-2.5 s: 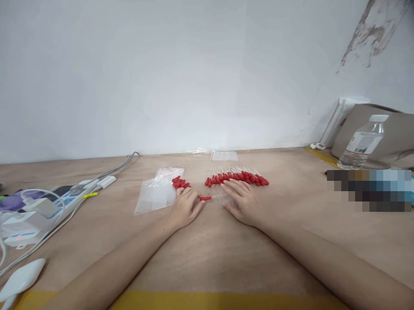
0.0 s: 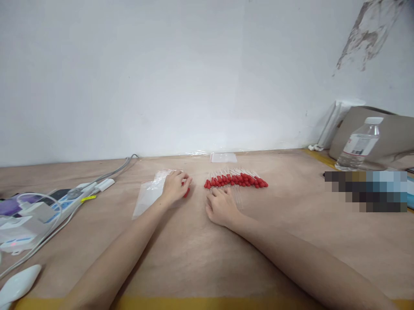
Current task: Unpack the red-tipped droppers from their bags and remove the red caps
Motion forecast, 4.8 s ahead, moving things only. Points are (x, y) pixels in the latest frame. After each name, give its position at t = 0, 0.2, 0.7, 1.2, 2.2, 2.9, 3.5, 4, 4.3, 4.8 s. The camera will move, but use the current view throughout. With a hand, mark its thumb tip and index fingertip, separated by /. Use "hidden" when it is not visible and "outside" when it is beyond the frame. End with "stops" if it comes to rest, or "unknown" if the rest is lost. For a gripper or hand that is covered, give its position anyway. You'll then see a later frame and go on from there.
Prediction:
red dropper cap: (188, 181) (188, 181) (191, 180) (193, 179) (193, 179) (193, 179) (193, 179) (193, 179) (195, 179) (178, 175)
red dropper cap: (206, 184) (206, 184) (202, 175) (194, 190) (211, 211) (212, 215) (180, 175) hidden hidden hidden
clear glass dropper tube: (209, 176) (209, 176) (204, 166) (203, 181) (217, 212) (216, 215) (220, 191) hidden hidden hidden
left hand: (191, 179)/(189, 181) (202, 180)/(200, 184) (203, 176)/(199, 181) (192, 195)/(190, 198) (210, 212)/(210, 213) (212, 215)/(209, 218) (181, 181)/(185, 177) (184, 176)/(181, 178) (194, 179)/(195, 177) (182, 177)/(179, 175)
right hand: (208, 204)/(209, 202) (206, 206)/(209, 203) (206, 211)/(204, 198) (212, 193)/(211, 185) (219, 212)/(220, 212) (221, 215)/(218, 215) (227, 196)/(222, 192) (208, 199)/(210, 198) (204, 203)/(210, 200) (233, 201)/(233, 203)

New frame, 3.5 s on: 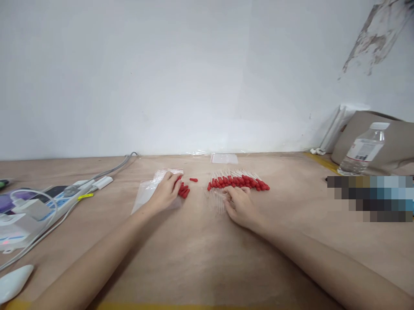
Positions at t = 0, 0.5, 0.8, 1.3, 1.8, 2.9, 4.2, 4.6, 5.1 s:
red dropper cap: (193, 180) (193, 180) (195, 180) (179, 175) hidden hidden hidden hidden hidden
red-tipped glass dropper: (209, 187) (209, 187) (209, 187) (209, 187) (209, 187) (201, 200) (219, 211) (220, 215) (242, 188)
red dropper cap: hidden hidden hidden hidden hidden (200, 201) (218, 208) (217, 213) (198, 188)
left hand: (181, 181)/(185, 177) (184, 176)/(181, 179) (194, 179)/(196, 178) (182, 177)/(179, 175) (190, 173)/(187, 173) (202, 201)/(201, 204) (218, 210)/(218, 207) (216, 212)/(213, 217) (196, 190)/(199, 191)
right hand: (228, 198)/(222, 194) (208, 201)/(210, 199) (204, 205)/(210, 202) (233, 204)/(233, 205) (236, 203)/(235, 205) (232, 197)/(233, 196) (223, 208)/(222, 208) (224, 213)/(223, 213) (248, 195)/(243, 189)

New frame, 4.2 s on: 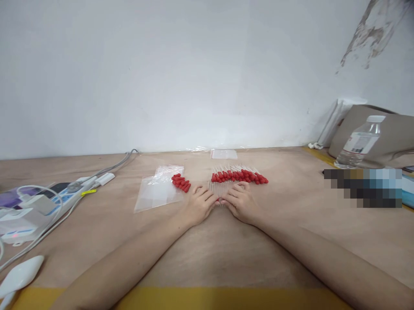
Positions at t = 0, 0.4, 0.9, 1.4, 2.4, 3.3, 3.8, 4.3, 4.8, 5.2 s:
red-tipped glass dropper: (219, 201) (220, 205) (241, 180) hidden hidden hidden hidden hidden hidden hidden
red dropper cap: hidden hidden hidden hidden hidden (208, 197) (212, 199) (218, 204) (214, 206) (215, 211)
clear glass dropper tube: hidden hidden hidden hidden hidden (223, 194) (223, 200) (222, 203) (220, 206) (222, 210)
red dropper cap: (218, 201) (218, 205) (199, 182) (179, 173) hidden hidden hidden hidden hidden hidden
left hand: (218, 202)/(218, 199) (217, 204)/(214, 209) (197, 184)/(200, 185) (183, 175)/(183, 174) (195, 178)/(196, 179) (203, 198)/(204, 195) (207, 203)/(210, 196) (219, 206)/(219, 204) (216, 207)/(211, 210) (215, 212)/(209, 218)
right hand: (223, 200)/(223, 200) (224, 205)/(223, 205) (248, 187)/(242, 182) (240, 191)/(238, 191) (237, 191)/(236, 186) (236, 195)/(234, 179) (228, 204)/(221, 199) (223, 206)/(219, 205) (229, 208)/(223, 207) (232, 211)/(225, 208)

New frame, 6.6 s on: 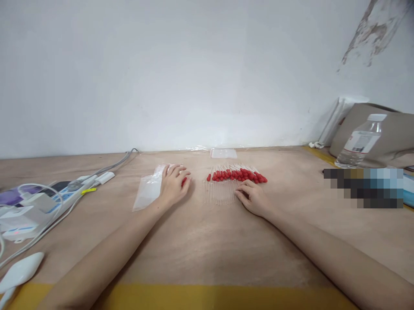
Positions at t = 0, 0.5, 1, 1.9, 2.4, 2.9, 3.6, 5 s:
red dropper cap: (209, 177) (210, 176) (206, 190) (210, 200) (216, 204) (212, 209) (178, 171) hidden
clear glass dropper tube: (212, 169) (216, 174) (221, 181) (219, 200) (218, 204) (217, 209) (247, 183) hidden
left hand: (189, 178)/(190, 175) (211, 174)/(206, 178) (203, 194)/(201, 195) (209, 204)/(211, 200) (215, 205)/(216, 204) (211, 208)/(210, 211) (179, 174)/(180, 172) (217, 167)/(213, 171)
right hand: (238, 191)/(236, 193) (243, 187)/(238, 184) (235, 195)/(234, 176) (223, 203)/(216, 200) (222, 207)/(216, 204) (230, 209)/(221, 207) (253, 188)/(250, 183) (246, 184)/(244, 190)

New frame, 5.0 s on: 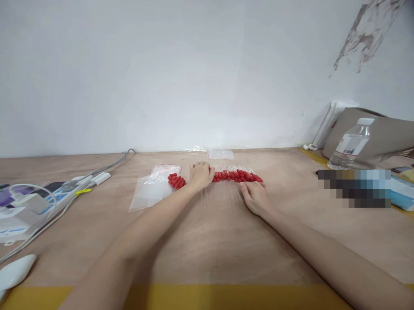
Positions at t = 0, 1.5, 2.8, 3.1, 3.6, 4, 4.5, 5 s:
red dropper cap: (211, 175) (211, 207) (202, 208) (170, 168) hidden hidden hidden hidden
clear glass dropper tube: hidden (215, 207) (221, 204) (234, 182) (235, 183) hidden hidden hidden
left hand: (214, 168)/(210, 173) (211, 207)/(213, 209) (200, 205)/(198, 215) (169, 168)/(172, 173) (169, 165)/(168, 168) (202, 170)/(201, 171) (214, 175)/(210, 178) (204, 177)/(202, 176)
right hand: (242, 184)/(241, 191) (220, 208)/(217, 206) (236, 206)/(227, 203) (241, 189)/(236, 182) (243, 187)/(243, 187) (238, 189)/(237, 192) (228, 196)/(231, 193) (235, 189)/(235, 181)

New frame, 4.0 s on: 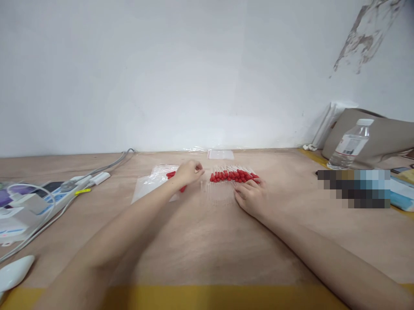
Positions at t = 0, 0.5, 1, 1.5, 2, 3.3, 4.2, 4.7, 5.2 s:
red dropper cap: (212, 178) (211, 179) (207, 177) (207, 197) (213, 201) (170, 166) hidden hidden hidden
clear glass dropper tube: hidden hidden (216, 169) (217, 198) (216, 201) (235, 185) hidden hidden hidden
red-tipped glass dropper: hidden hidden hidden (212, 178) (212, 178) (212, 178) (212, 178) (205, 166) (211, 198)
left hand: (203, 170)/(201, 170) (214, 175)/(210, 178) (204, 177)/(203, 176) (202, 197)/(207, 195) (212, 202)/(216, 199) (169, 165)/(169, 163) (210, 176)/(205, 176) (201, 174)/(200, 177) (202, 202)/(200, 204)
right hand: (238, 189)/(237, 192) (229, 196)/(231, 193) (236, 189)/(235, 181) (221, 205)/(217, 195) (220, 204)/(216, 201) (239, 188)/(239, 189) (236, 189)/(237, 191) (240, 187)/(239, 181) (225, 204)/(220, 193)

